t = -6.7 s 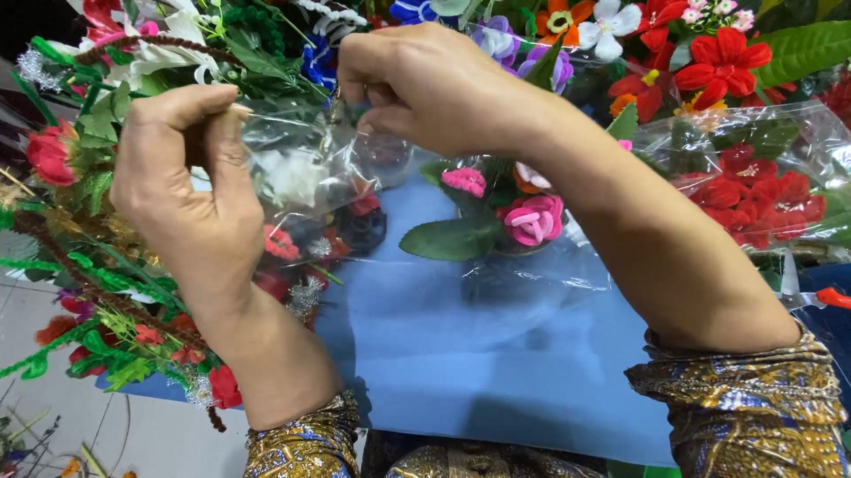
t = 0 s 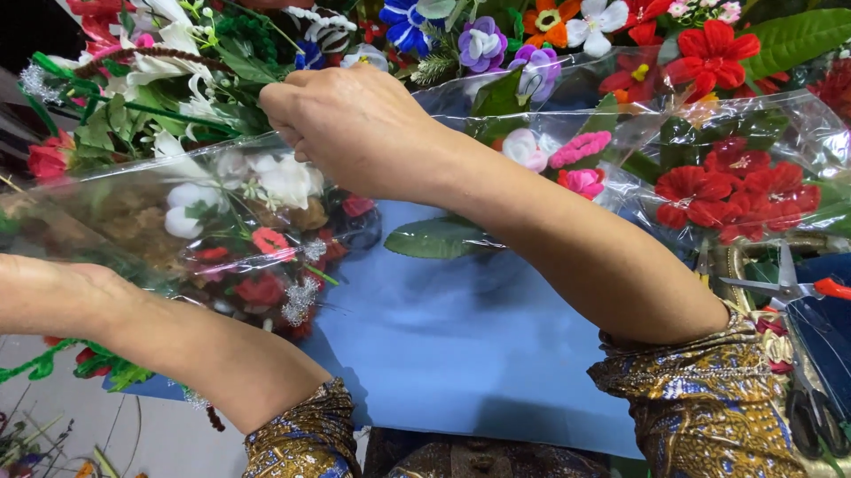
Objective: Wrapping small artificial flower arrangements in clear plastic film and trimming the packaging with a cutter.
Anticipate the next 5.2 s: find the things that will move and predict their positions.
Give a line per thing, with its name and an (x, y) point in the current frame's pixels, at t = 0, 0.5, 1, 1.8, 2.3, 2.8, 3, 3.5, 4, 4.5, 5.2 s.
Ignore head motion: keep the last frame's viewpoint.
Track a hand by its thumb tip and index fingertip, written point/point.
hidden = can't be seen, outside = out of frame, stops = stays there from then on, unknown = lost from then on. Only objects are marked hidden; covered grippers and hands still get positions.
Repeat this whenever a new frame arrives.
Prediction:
clear plastic film bag: (299, 212) (302, 217) (311, 209) (314, 216) (318, 213) (312, 199) (315, 202) (315, 204) (321, 197) (336, 185) (347, 180)
right hand: (301, 139)/(307, 136) (318, 146)/(318, 140) (320, 147)/(312, 128) (325, 147)/(327, 133) (333, 134)/(334, 130) (346, 139)/(326, 117) (348, 142)/(329, 121) (339, 142)/(335, 138) (387, 143)/(378, 100) (693, 139)/(651, 109) (698, 84)/(692, 73)

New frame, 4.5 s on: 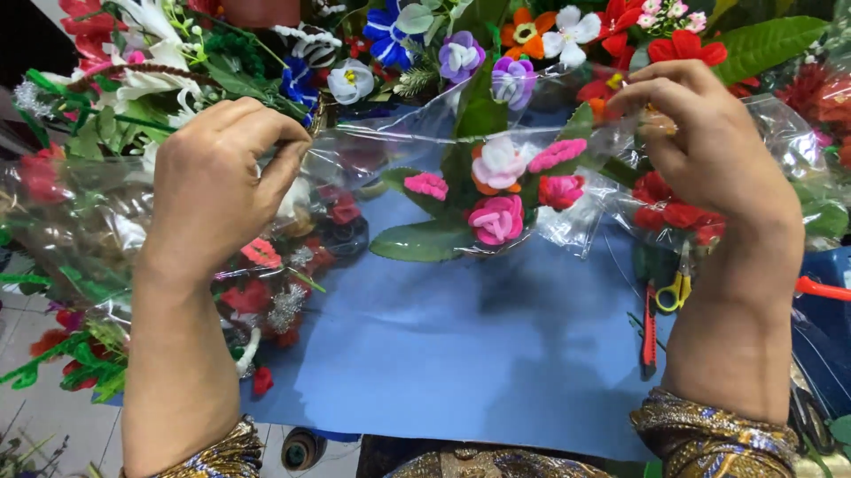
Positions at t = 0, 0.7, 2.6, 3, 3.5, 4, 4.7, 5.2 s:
clear plastic film bag: (326, 186) (336, 183) (340, 236) (370, 250) (416, 215) (444, 204) (456, 212) (462, 197)
left hand: (299, 148)/(296, 143) (286, 141)/(285, 134) (64, 94)/(81, 101) (173, 118)/(177, 114) (171, 128)/(177, 125) (272, 156)/(276, 148) (260, 189)/(258, 181) (251, 180)/(248, 171)
right hand: (657, 134)/(616, 108) (659, 85)/(653, 75) (704, 149)/(694, 144) (718, 213)/(703, 210) (747, 170)/(778, 55) (727, 227)/(726, 142) (684, 203)/(685, 186) (681, 199)/(682, 183)

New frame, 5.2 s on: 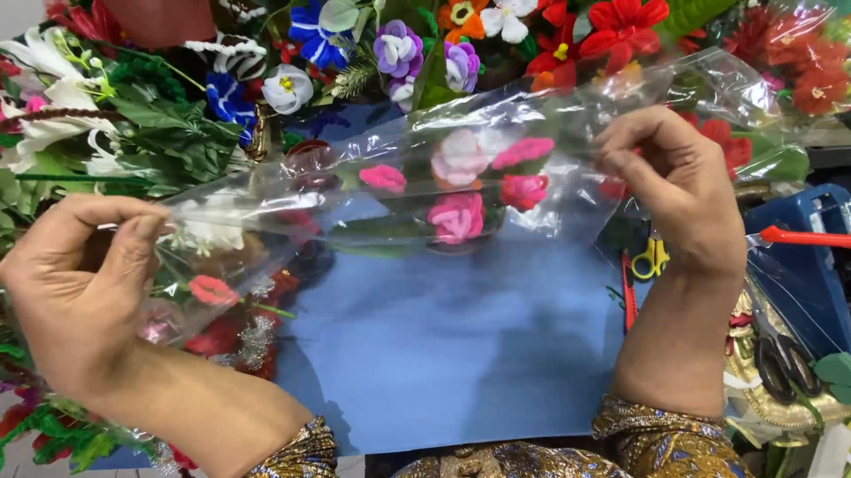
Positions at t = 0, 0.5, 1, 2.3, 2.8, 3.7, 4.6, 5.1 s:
clear plastic film bag: (386, 199) (420, 237) (385, 350) (371, 342) (394, 316) (425, 244) (409, 199) (412, 192)
small potted pink and white flower arrangement: (457, 197) (457, 197) (457, 197) (437, 182) stops
left hand: (153, 220)/(147, 211) (178, 281)/(177, 267) (162, 405)/(180, 383) (205, 343)/(221, 322) (192, 309)/(206, 288) (224, 272)/(232, 255) (204, 241)/(203, 229) (209, 237)/(207, 227)
right hand: (615, 162)/(613, 145) (682, 155)/(686, 145) (613, 274)/(535, 299) (473, 261)/(459, 242) (510, 255)/(494, 243) (680, 98)/(690, 93) (612, 131)/(624, 122) (640, 111)/(635, 105)

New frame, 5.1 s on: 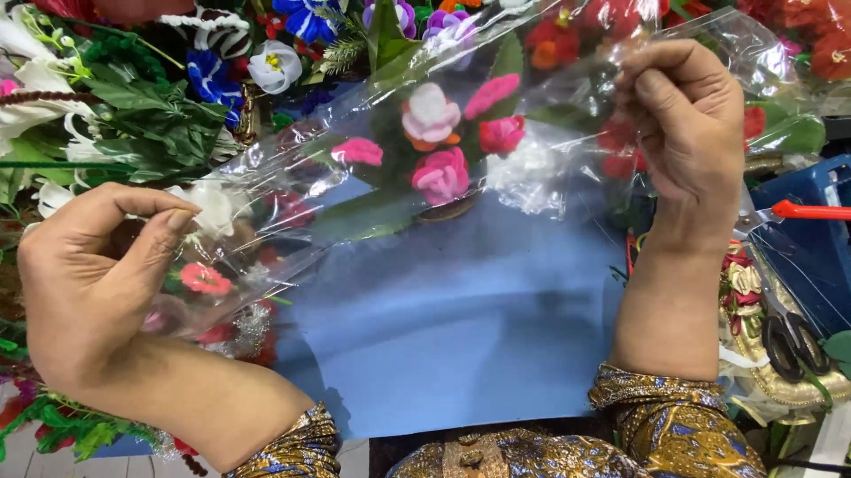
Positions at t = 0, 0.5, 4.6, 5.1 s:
clear plastic film bag: (399, 166) (407, 172) (403, 200) (384, 169)
left hand: (183, 218)/(180, 207) (185, 230)/(187, 215) (119, 136)/(121, 133) (129, 143)/(111, 139)
right hand: (649, 71)/(643, 64) (669, 110)/(656, 53) (639, 154)/(559, 149) (610, 107)/(581, 118)

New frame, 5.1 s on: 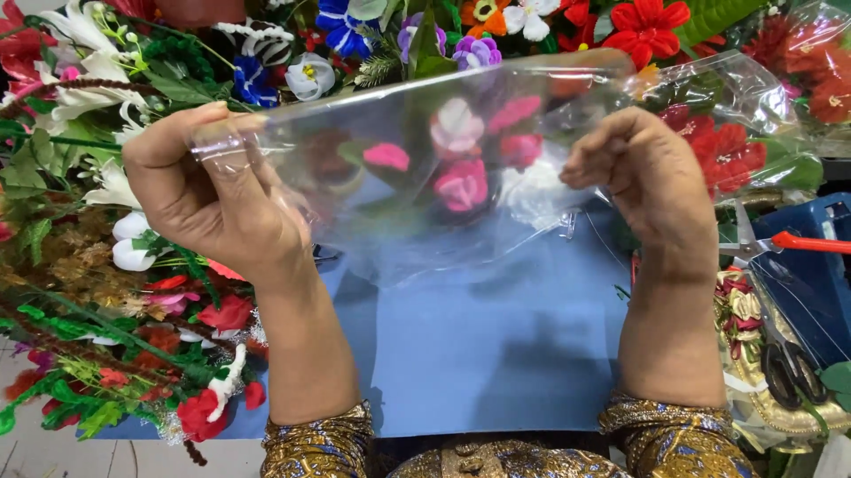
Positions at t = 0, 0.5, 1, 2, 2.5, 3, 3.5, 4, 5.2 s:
clear plastic film bag: (425, 173) (432, 202) (444, 203) (498, 175) (500, 181) (482, 205) (510, 178) (487, 210) (512, 161)
left hand: (221, 131)/(206, 127) (224, 155)/(209, 150) (256, 162)/(250, 160) (318, 83)/(316, 86) (339, 86)/(304, 77) (308, 107)/(261, 90) (340, 175)/(387, 138) (330, 187)/(333, 171) (403, 178)/(417, 141)
right hand: (627, 131)/(600, 140) (653, 184)/(587, 150) (647, 181)/(591, 164) (744, 122)/(736, 101) (698, 121)/(693, 104) (647, 164)/(653, 129) (665, 154)/(681, 98) (679, 185)/(713, 104) (662, 116)/(696, 39)

